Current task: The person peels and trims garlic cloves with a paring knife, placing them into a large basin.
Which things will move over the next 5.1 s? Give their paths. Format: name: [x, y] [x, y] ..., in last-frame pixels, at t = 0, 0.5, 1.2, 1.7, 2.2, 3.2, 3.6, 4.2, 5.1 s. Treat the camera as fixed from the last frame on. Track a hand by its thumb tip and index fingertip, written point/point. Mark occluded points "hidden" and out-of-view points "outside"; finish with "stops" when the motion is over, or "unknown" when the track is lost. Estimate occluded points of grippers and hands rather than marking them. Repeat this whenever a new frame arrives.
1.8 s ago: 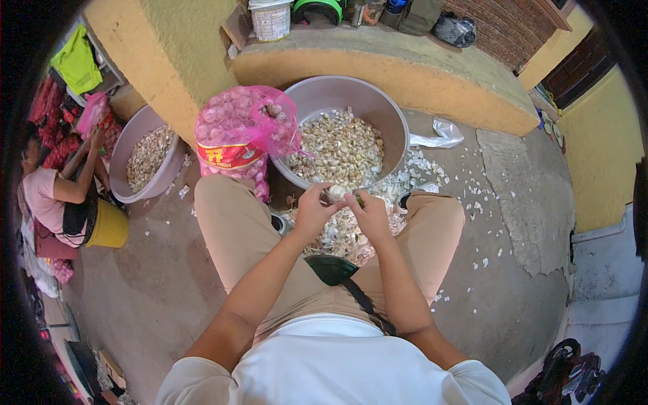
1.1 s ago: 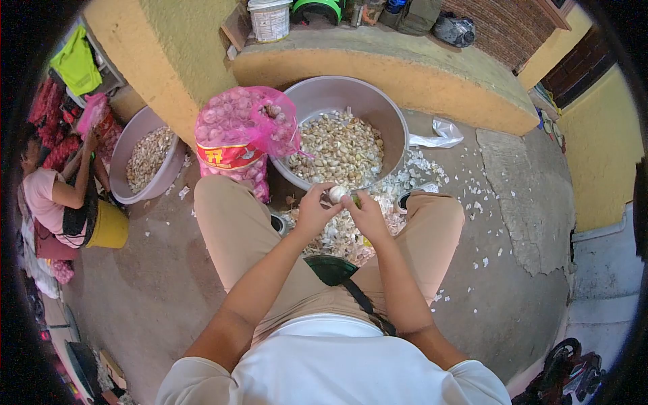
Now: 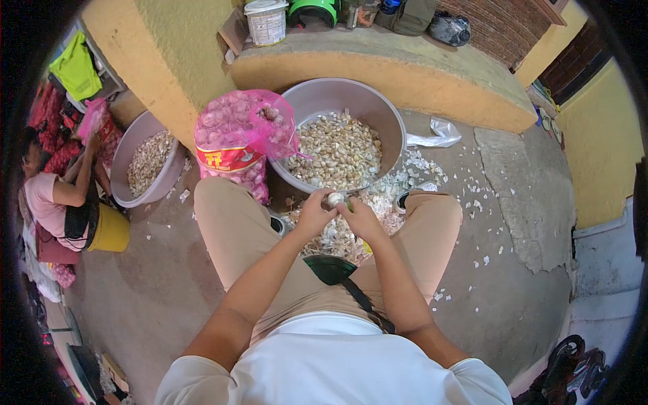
white garlic bulb: [335, 199] [337, 198] [336, 195] [335, 193] [336, 195] [334, 191] [335, 192] [336, 194] [325, 185]
left hand: [337, 209]/[332, 191] [336, 208]/[332, 190] [337, 206]/[333, 186] [337, 204]/[329, 187] [340, 205]/[333, 187] [337, 204]/[332, 184] [337, 206]/[338, 184] [337, 205]/[341, 186] [317, 183]/[328, 177]

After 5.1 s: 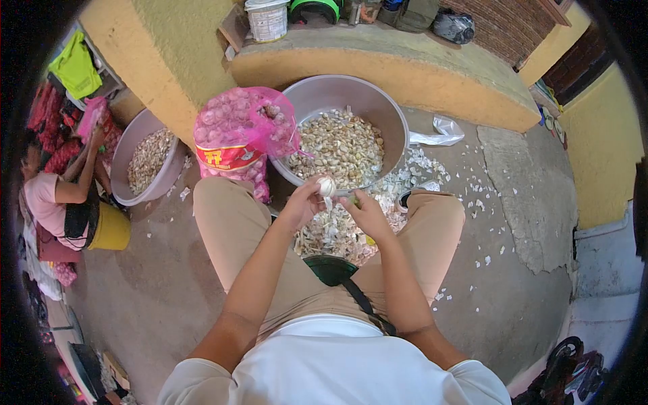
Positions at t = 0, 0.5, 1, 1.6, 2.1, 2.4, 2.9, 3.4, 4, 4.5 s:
white garlic bulb: [326, 186] [333, 190] [335, 189] [333, 189] [330, 187] [331, 188] [326, 185] [338, 196] [341, 199] [338, 194]
yellow-green paring knife: [355, 200] [350, 199] [351, 198] [351, 197] [351, 197] [349, 199] [345, 200] [354, 209] [360, 213] [354, 207]
left hand: [318, 184]/[329, 177] [329, 191]/[336, 179] [335, 196]/[336, 178] [334, 197]/[333, 179] [329, 190]/[329, 175] [332, 194]/[331, 179] [328, 190]/[323, 177] [341, 208]/[334, 186] [331, 194]/[340, 192] [337, 199]/[336, 185]
right hand: [342, 200]/[347, 203] [337, 201]/[349, 204] [340, 197]/[349, 205] [338, 201]/[344, 206] [341, 198]/[350, 203] [337, 200]/[348, 204] [339, 203]/[348, 206] [335, 203]/[342, 191] stops

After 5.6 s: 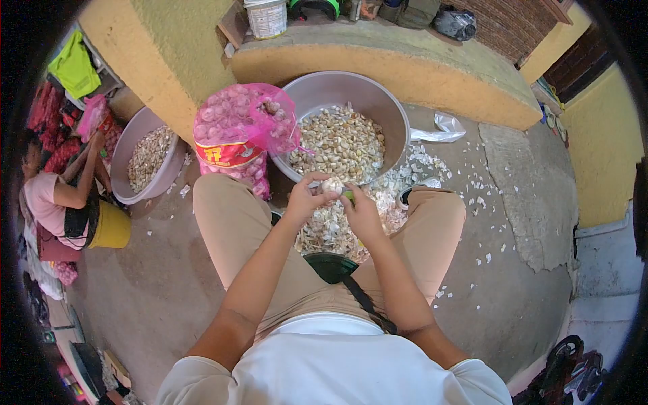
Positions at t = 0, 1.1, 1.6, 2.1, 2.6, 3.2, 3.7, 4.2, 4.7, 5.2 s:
white garlic bulb: [332, 186] [332, 198] [333, 200] [332, 196] [331, 198] [331, 198] [327, 190] [334, 189] [338, 191] [338, 193]
yellow-green paring knife: [348, 195] [350, 196] [352, 196] [349, 195] [347, 198] [349, 199] [341, 210] [359, 214] [353, 216] [348, 222]
left hand: [335, 194]/[328, 176] [328, 188]/[336, 188] [332, 189]/[338, 193] [329, 186]/[335, 191] [329, 186]/[333, 193] [329, 187]/[334, 193] [321, 179]/[328, 181] [326, 186]/[331, 177] [339, 197]/[339, 182] [333, 190]/[337, 183]
right hand: [342, 199]/[346, 186] [341, 199]/[347, 201] [342, 197]/[348, 199] [340, 198]/[348, 201] [338, 202]/[347, 201] [340, 202]/[342, 200] [335, 215]/[343, 214] [347, 192]/[348, 194] [343, 189]/[343, 188] [344, 189]/[340, 192]

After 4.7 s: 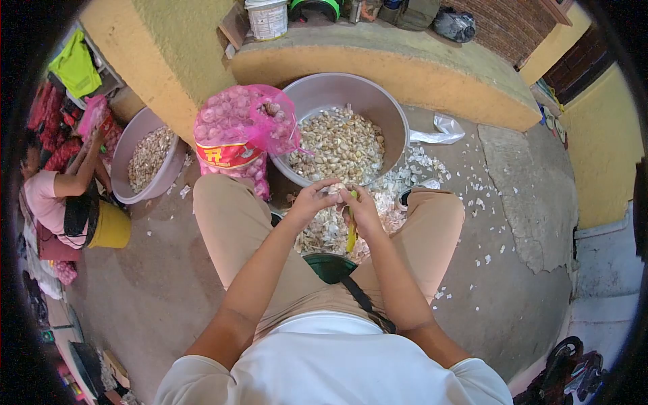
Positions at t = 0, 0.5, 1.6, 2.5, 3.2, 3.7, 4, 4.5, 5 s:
left hand: [338, 198]/[339, 183] [332, 191]/[337, 184] [332, 192]/[331, 195] [334, 192]/[329, 186] [332, 196]/[332, 187] [325, 197]/[328, 189] [324, 195]/[329, 189] [317, 192]/[329, 188] [317, 189]/[326, 184]
right hand: [342, 190]/[342, 188] [344, 189]/[339, 193] [351, 187]/[343, 193] [340, 193]/[335, 190] [338, 194]/[335, 192] [331, 199]/[331, 195] [331, 200]/[329, 196] [338, 209]/[331, 189] [342, 198]/[341, 197]

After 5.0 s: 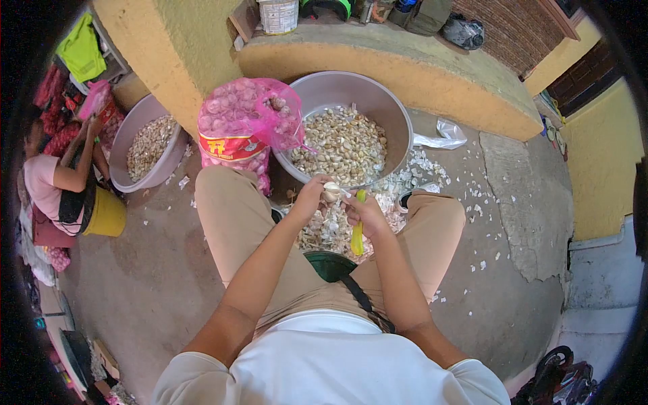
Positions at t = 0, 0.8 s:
left hand: [322, 187]/[332, 181] [340, 193]/[338, 196]

